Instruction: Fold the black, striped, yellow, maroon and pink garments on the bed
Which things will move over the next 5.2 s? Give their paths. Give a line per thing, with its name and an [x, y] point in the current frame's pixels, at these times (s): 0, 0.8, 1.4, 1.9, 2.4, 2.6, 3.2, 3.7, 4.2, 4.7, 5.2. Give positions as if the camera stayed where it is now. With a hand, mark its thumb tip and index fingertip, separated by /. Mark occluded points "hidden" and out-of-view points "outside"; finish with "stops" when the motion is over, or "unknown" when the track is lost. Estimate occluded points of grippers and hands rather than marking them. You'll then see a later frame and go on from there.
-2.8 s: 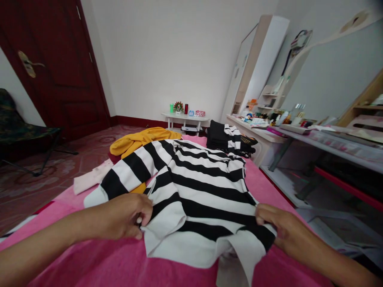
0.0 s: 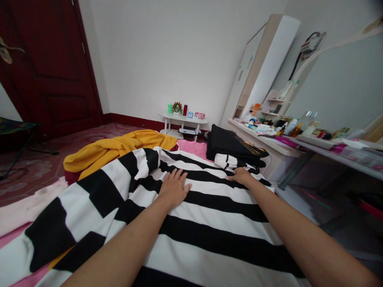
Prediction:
black and white striped sweater: [209, 212] [201, 212] [201, 214] [201, 215] [204, 222] [203, 220] [204, 222] [196, 218] [199, 214] [198, 216] [201, 227]
left hand: [191, 184]/[187, 173] [191, 183]/[188, 175] [190, 161]/[187, 158] [202, 167]/[197, 160] [205, 194]/[198, 181] [201, 189]/[199, 184] [187, 186]/[182, 174] [199, 180]/[195, 169] [197, 166]/[190, 159] [194, 172]/[187, 164] [189, 188]/[181, 176]
right hand: [228, 176]/[233, 175] [215, 172]/[213, 170] [229, 172]/[235, 166] [221, 171]/[228, 162] [216, 176]/[219, 170] [217, 181]/[221, 175] [225, 186]/[228, 179] [203, 180]/[205, 171] [207, 166]/[210, 162] [210, 171]/[214, 166] [216, 186]/[223, 180]

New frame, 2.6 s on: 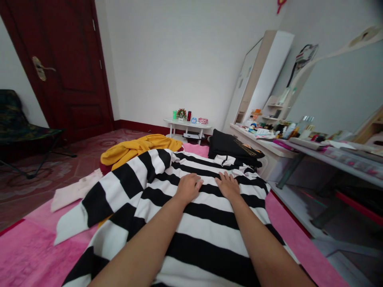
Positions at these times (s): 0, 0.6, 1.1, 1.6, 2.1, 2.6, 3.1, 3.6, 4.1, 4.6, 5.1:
left hand: [203, 181]/[202, 178] [191, 180]/[187, 171] [202, 176]/[198, 168] [200, 165]/[194, 160] [197, 170]/[191, 164] [193, 181]/[187, 173] [200, 187]/[203, 176] [197, 182]/[195, 172] [191, 180]/[184, 167] [196, 183]/[192, 172] [176, 215]/[181, 196]
right hand: [217, 178]/[221, 173] [224, 181]/[227, 176] [205, 176]/[207, 170] [209, 166]/[212, 162] [211, 169]/[215, 166] [216, 181]/[222, 177] [202, 186]/[202, 175] [213, 183]/[219, 175] [212, 183]/[218, 176] [202, 184]/[206, 174] [204, 184]/[204, 178]

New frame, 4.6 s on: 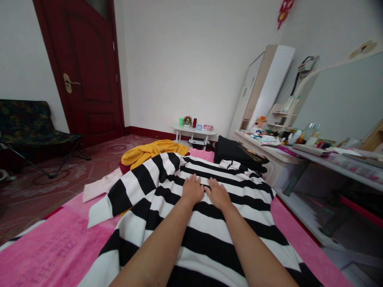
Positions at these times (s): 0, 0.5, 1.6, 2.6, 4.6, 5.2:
black and white striped sweater: [208, 214] [208, 214] [209, 216] [203, 217] [217, 211] [215, 204]
left hand: [202, 184]/[199, 174] [185, 211]/[189, 195] [143, 155]/[136, 152] [142, 213]/[129, 213] [199, 189]/[202, 188] unknown
right hand: [208, 185]/[211, 176] [210, 186]/[210, 181] [204, 185]/[201, 187] [194, 185]/[204, 176] [225, 177]/[230, 172] [206, 156]/[203, 155]

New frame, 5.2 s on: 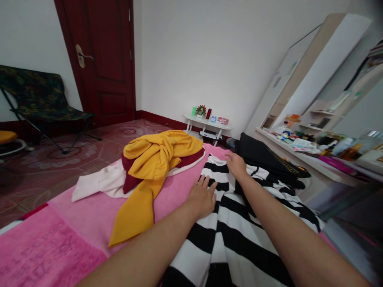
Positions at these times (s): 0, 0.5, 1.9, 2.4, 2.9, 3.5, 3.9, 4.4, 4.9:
black and white striped sweater: [235, 223] [234, 216] [241, 253] [244, 262] [245, 241] [251, 243] [260, 261] [263, 266] [257, 252]

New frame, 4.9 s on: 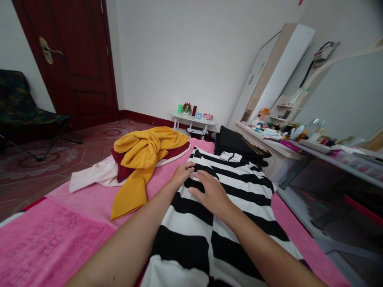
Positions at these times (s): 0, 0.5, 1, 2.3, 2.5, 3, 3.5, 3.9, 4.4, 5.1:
black and white striped sweater: [226, 207] [226, 201] [225, 204] [226, 212] [223, 207] [226, 201] [225, 199] [225, 205] [220, 216] [218, 217]
left hand: [195, 168]/[197, 164] [205, 169]/[205, 162] [206, 159]/[202, 153] [228, 183]/[231, 181] [215, 177]/[217, 176] [214, 183]/[218, 175] [215, 183]/[218, 175] [215, 183]/[220, 180] [216, 183]/[221, 182] [210, 169]/[214, 167]
right hand: [190, 191]/[190, 181] [198, 195]/[192, 188] [198, 196]/[192, 188] [210, 188]/[208, 181] [211, 189]/[205, 186] [254, 166]/[254, 161] unknown

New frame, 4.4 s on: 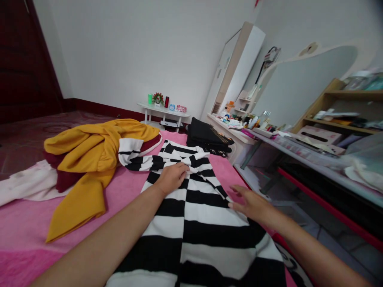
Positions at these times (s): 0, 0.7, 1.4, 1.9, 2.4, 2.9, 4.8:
black and white striped sweater: [189, 203] [185, 205] [180, 193] [180, 186] [181, 187] [181, 185] [176, 207]
left hand: [185, 173]/[190, 172] [179, 160]/[182, 158] [161, 160]/[165, 157] [162, 160]/[165, 162] [169, 163]/[172, 160] [171, 161]/[173, 152] [174, 176]/[183, 171]
right hand: [230, 202]/[228, 187] [228, 229]/[219, 201] [199, 207]/[194, 205] [206, 148]/[202, 146] [204, 152]/[199, 152] [199, 146]/[200, 145] [196, 205]/[195, 189]

